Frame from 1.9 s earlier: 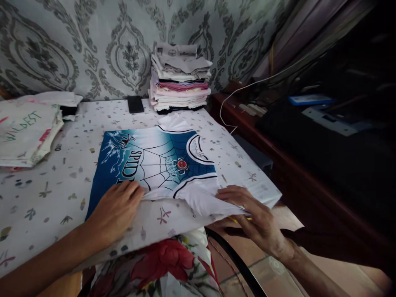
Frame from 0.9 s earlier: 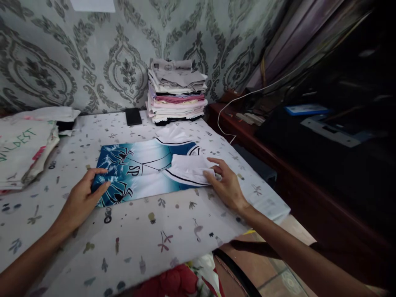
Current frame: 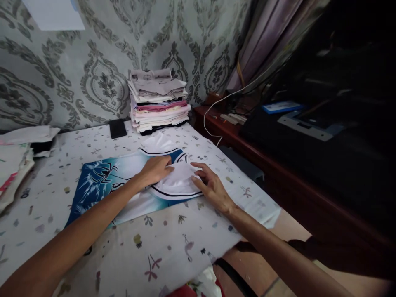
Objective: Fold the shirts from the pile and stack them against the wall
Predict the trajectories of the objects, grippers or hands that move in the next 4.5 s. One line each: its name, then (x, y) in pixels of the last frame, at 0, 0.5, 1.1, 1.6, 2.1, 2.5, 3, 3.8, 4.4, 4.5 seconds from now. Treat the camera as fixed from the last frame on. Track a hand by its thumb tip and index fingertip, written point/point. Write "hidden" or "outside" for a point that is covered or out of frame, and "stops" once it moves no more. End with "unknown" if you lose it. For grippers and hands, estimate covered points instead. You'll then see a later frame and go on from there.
left hand: (173, 166)/(170, 167) (162, 160)/(163, 157) (120, 209)/(118, 184) (96, 189)/(97, 171) (103, 163)/(103, 163) (92, 167)/(91, 170) (85, 179)/(91, 180) (121, 180)/(122, 165) stops
right hand: (191, 176)/(190, 165) (194, 179)/(190, 171) (163, 181)/(159, 169) (166, 155)/(163, 152) unknown

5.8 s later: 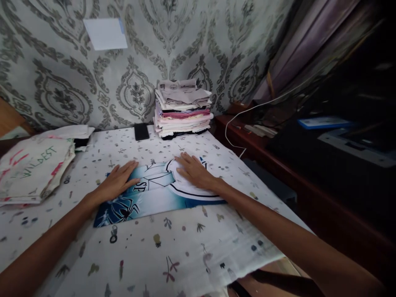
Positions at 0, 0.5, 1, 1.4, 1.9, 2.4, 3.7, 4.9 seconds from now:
blue and white Spider-Man shirt: (160, 188) (156, 188) (157, 190) (159, 188) (160, 188) (161, 187) (160, 190) (174, 186)
left hand: (139, 179)/(139, 164) (127, 171)/(135, 168) (111, 174)/(118, 172) (130, 186)/(132, 179) (144, 195)/(136, 200) (144, 194)/(136, 202) (107, 170)/(106, 172) (159, 161)/(155, 161)
right hand: (176, 171)/(173, 159) (164, 169)/(156, 162) (161, 168)/(157, 159) (197, 164)/(195, 159) (221, 198)/(225, 198) (220, 198)/(224, 202) (131, 220)/(131, 217) (154, 209)/(162, 204)

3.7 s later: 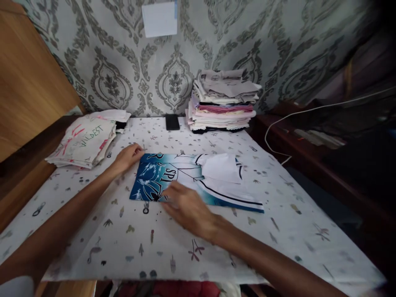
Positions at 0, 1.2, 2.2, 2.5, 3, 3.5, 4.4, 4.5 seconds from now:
blue and white Spider-Man shirt: (192, 180) (207, 179) (209, 177) (228, 177) (234, 188) (223, 179) stops
left hand: (144, 153)/(142, 154) (192, 153)/(189, 152) (181, 149)/(175, 148) (222, 138)/(215, 135) (233, 160)/(235, 159) (215, 156)/(215, 154) (223, 152)/(226, 151) (224, 156)/(226, 154)
right hand: (166, 199)/(165, 197) (189, 195)/(196, 193) (183, 197)/(177, 195) (231, 198)/(233, 198) (256, 207)/(250, 195) (235, 203)/(229, 199) (244, 195)/(243, 199) (242, 196)/(243, 199)

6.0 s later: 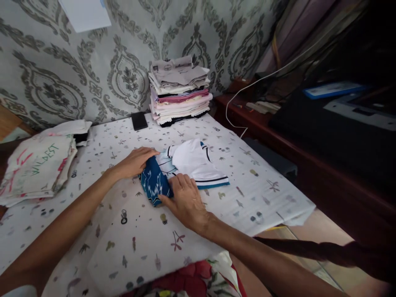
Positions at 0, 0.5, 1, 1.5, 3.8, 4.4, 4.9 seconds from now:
blue and white Spider-Man shirt: (178, 168) (180, 169) (190, 167) (188, 167) (188, 172) (193, 169) (191, 169)
left hand: (143, 161)/(159, 155) (146, 148)/(148, 145) (197, 141)/(194, 139) (191, 140)/(192, 138) (185, 147)/(183, 148) (190, 154)/(195, 152) (189, 143)/(191, 138)
right hand: (161, 193)/(167, 183) (174, 190)/(168, 186) (225, 182)/(217, 168) (221, 173)/(216, 177) unknown

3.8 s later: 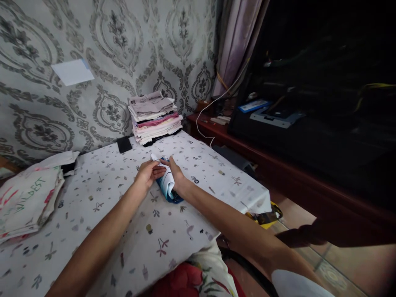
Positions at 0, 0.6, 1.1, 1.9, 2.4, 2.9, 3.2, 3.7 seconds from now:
blue and white Spider-Man shirt: (167, 181) (170, 178) (171, 179) (170, 162) (160, 142) (150, 99) stops
left hand: (161, 161)/(160, 162) (167, 166)/(172, 164) (168, 158)/(170, 153) (153, 162)/(156, 158) unknown

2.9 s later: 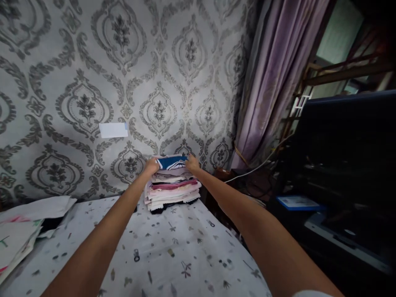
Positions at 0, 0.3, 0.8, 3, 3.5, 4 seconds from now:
cream shirt with colorful lettering: (14, 247) (14, 247) (14, 247) outside outside outside
plain white shirt: (43, 208) (43, 208) (43, 208) (24, 176) outside outside
left hand: (160, 162)/(161, 155) (154, 171)/(156, 165) (66, 237)/(78, 226) outside outside unknown
right hand: (181, 154)/(184, 152) (164, 162)/(164, 157) (159, 167)/(161, 165) (157, 277)/(151, 275) (147, 283)/(154, 287) outside/(116, 265)

